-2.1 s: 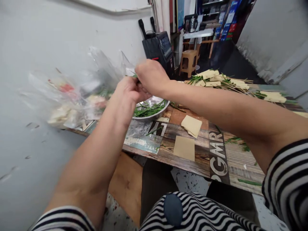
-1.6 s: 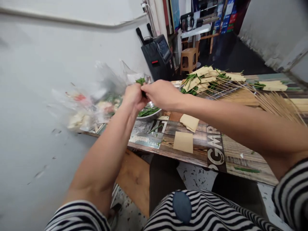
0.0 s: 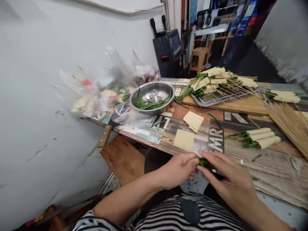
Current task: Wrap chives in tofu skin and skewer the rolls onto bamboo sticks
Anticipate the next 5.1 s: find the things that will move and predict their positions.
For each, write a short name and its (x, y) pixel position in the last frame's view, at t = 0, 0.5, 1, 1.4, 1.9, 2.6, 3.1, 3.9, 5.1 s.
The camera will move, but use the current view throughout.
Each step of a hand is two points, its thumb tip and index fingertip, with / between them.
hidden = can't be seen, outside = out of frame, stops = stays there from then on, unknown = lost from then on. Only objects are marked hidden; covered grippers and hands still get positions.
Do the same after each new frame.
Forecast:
bunch of green chives: (204, 163) (197, 171) (186, 140) (185, 142) (185, 142) (189, 145) hidden hidden hidden
left hand: (205, 160)/(196, 169) (199, 170)/(195, 179) (184, 140)/(187, 138) (183, 143)/(186, 145) (180, 149)/(185, 145) (187, 148)/(188, 149) (185, 148)/(189, 148) (188, 147)/(186, 147) (187, 145)/(183, 149)
right hand: (202, 166)/(199, 154) (199, 173)/(191, 172) (191, 141)/(187, 144) (189, 147)/(185, 145) (188, 149)/(188, 151) (190, 147)/(190, 150) (192, 144)/(190, 147) (190, 149)/(190, 150) (190, 147)/(192, 150)

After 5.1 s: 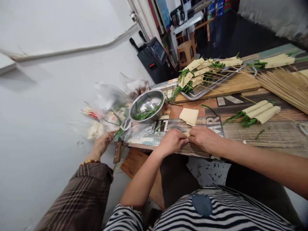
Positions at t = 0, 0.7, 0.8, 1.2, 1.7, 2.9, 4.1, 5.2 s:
pale yellow tofu skin sheet: (187, 135) (187, 134) (188, 134) (187, 134) (186, 134) (191, 129) (245, 106) (247, 105)
skewer of tofu skin and chive rolls: (261, 111) (261, 111) (261, 111) (261, 111) (261, 111) (261, 111) (273, 130) (260, 123)
left hand: (188, 140)/(185, 145) (188, 142)/(186, 142) (189, 141)/(187, 142) (187, 139)/(186, 140) (187, 135)/(187, 138) (192, 132)/(192, 132) (246, 108)/(239, 112) (247, 108)/(242, 114)
right hand: (191, 142)/(195, 144) (189, 137)/(194, 142) (189, 137)/(194, 141) (189, 137)/(196, 140) (186, 136)/(191, 139) (263, 124)/(261, 122) outside/(307, 143) outside/(294, 135)

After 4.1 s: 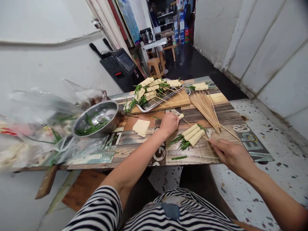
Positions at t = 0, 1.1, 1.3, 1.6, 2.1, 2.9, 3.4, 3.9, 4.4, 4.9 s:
skewer of tofu skin and chive rolls: (193, 134) (188, 129) (185, 124) (185, 123) (184, 123) (183, 123) stops
bamboo skewer: hidden hidden hidden hidden (213, 102) (205, 138) (201, 143) (199, 141) (196, 140) (194, 138)
left hand: (180, 119)/(178, 122) (180, 119)/(178, 123) (180, 119)/(178, 124) (185, 124)/(178, 118) (186, 131)/(179, 122) (183, 131)/(179, 126) (184, 130)/(181, 128) stops
right hand: (214, 146)/(207, 141) (208, 138)/(203, 137) (202, 133)/(198, 132) (206, 122)/(208, 124) (213, 106)/(216, 108) (221, 150)/(211, 141) (225, 164)/(215, 153) (226, 163)/(212, 151) (225, 160)/(208, 148) (215, 155)/(204, 146)

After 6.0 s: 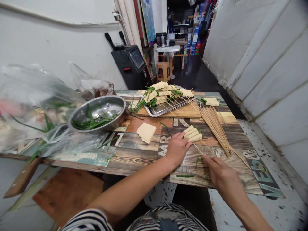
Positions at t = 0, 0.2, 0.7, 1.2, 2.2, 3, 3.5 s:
pale yellow tofu skin sheet: (189, 130) (189, 130) (187, 136) (197, 79) (181, 90) (181, 90) hidden
skewer of tofu skin and chive rolls: (193, 135) (194, 135) (194, 138) (203, 85) (187, 92) stops
bamboo skewer: (198, 150) (196, 147) (202, 153) (206, 96) hidden hidden hidden
pale yellow tofu skin sheet: hidden (146, 132) (146, 132) (146, 132) (146, 129) (133, 143) (134, 155)
bunch of green chives: hidden hidden hidden hidden hidden (84, 124) (99, 121)
left hand: (192, 143)/(190, 143) (192, 143)/(190, 143) (188, 153)/(188, 147) (143, 155)/(149, 150) (139, 134)/(144, 132) (123, 146)/(127, 146) (122, 165)/(126, 162)
right hand: (211, 165)/(202, 156) (205, 156)/(197, 151) (212, 161)/(212, 168) (209, 101)/(209, 106) (143, 140)/(145, 140) (134, 149)/(138, 152) (104, 123)/(107, 115)

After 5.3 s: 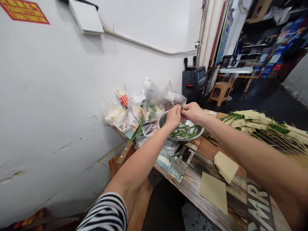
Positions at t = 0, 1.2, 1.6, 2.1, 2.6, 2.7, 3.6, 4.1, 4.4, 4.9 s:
bunch of green chives: (181, 109) (184, 114) (185, 119) (211, 147) (222, 186) (221, 189) (224, 198) (220, 198) (222, 203) (221, 202)
left hand: (180, 107)/(183, 111) (183, 117)/(182, 122) (190, 116)/(191, 114) (210, 144)/(217, 145) (231, 185)/(237, 188) (229, 189)/(233, 192) (214, 199)/(224, 204) (217, 200)/(215, 201) (218, 206)/(218, 205) (219, 217)/(216, 206)
right hand: (178, 113)/(180, 115) (186, 107)/(190, 108) (185, 127)/(182, 127) (204, 161)/(207, 139) (222, 182)/(224, 178) (221, 185)/(227, 185) (226, 206)/(220, 207) (221, 201)/(222, 206) (223, 202)/(223, 207) (225, 215)/(222, 214)

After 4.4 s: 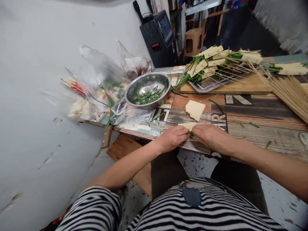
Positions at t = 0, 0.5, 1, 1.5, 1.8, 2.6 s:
left hand: (189, 138)/(190, 138) (191, 144)/(190, 139) (190, 138)/(190, 137) stops
right hand: (194, 134)/(195, 137) (196, 141)/(195, 142) (194, 139)/(195, 141) (194, 133)/(193, 137) (193, 132)/(194, 136) (196, 141)/(191, 139)

